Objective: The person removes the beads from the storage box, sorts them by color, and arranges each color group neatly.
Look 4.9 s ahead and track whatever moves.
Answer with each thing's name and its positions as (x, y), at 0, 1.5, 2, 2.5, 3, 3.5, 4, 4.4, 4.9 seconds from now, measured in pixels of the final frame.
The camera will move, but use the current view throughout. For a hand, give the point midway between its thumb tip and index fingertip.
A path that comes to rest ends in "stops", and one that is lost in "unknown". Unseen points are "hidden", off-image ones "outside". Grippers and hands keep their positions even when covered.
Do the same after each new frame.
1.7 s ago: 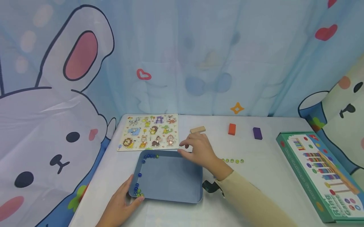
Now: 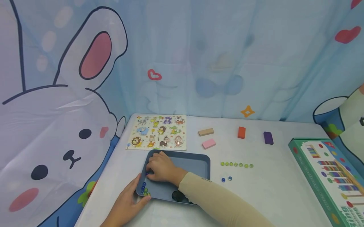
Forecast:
blue glass bead: hidden (181, 156) (206, 156) (228, 160) (234, 170) (236, 177) stops
right hand: (153, 174) (187, 157) (211, 158) (234, 162) (240, 172) (241, 179) (241, 180) (243, 172) (222, 158)

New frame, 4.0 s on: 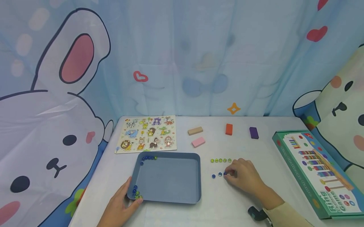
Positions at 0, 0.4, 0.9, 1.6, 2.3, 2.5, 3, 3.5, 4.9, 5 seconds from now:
green glass bead: (138, 193) (138, 193) (138, 193) (138, 193) (138, 193) (138, 193) (138, 193) (138, 193) (142, 173) (146, 169)
right hand: (230, 175) (232, 167) (212, 155) (164, 161) (144, 184) (144, 188) (144, 194) (145, 194) (148, 174) (151, 170)

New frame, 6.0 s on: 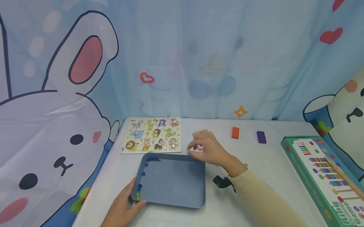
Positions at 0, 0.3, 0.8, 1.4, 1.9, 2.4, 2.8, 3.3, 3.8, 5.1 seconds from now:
green glass bead: (188, 150) (201, 150) (226, 154) (246, 160) (250, 165) stops
right hand: (193, 152) (207, 152) (231, 155) (251, 161) (256, 165) (257, 160) (244, 153) (208, 149) (168, 161) (147, 198)

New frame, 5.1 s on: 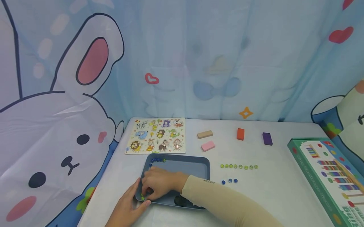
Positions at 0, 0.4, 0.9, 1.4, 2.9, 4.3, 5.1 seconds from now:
green glass bead: (143, 199) (143, 199) (145, 199) hidden (198, 150) (261, 159) (262, 166)
right hand: (151, 198) (152, 198) (153, 198) (155, 198) (203, 152) (265, 160) (267, 168)

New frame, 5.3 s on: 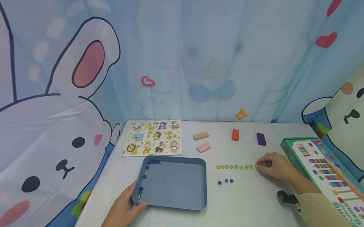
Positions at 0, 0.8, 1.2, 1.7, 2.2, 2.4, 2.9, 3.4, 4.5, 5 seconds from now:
blue glass bead: (144, 177) (144, 177) (144, 177) (144, 177) (144, 177) (144, 177) (144, 181) (150, 168) (192, 148) (212, 151)
right hand: (262, 166) (219, 157) (184, 161) (162, 170) (152, 178) (151, 179) (150, 182) (156, 169) (198, 150) (217, 154)

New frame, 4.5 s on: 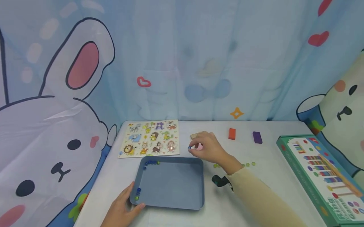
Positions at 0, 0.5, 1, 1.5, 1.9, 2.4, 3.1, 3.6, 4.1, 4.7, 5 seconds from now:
blue glass bead: (189, 148) (209, 150) (225, 160) (233, 171) (234, 176) stops
right hand: (195, 150) (214, 153) (230, 162) (240, 172) (240, 177) (240, 180) (234, 164) (201, 157) (169, 161) (147, 180) (145, 187)

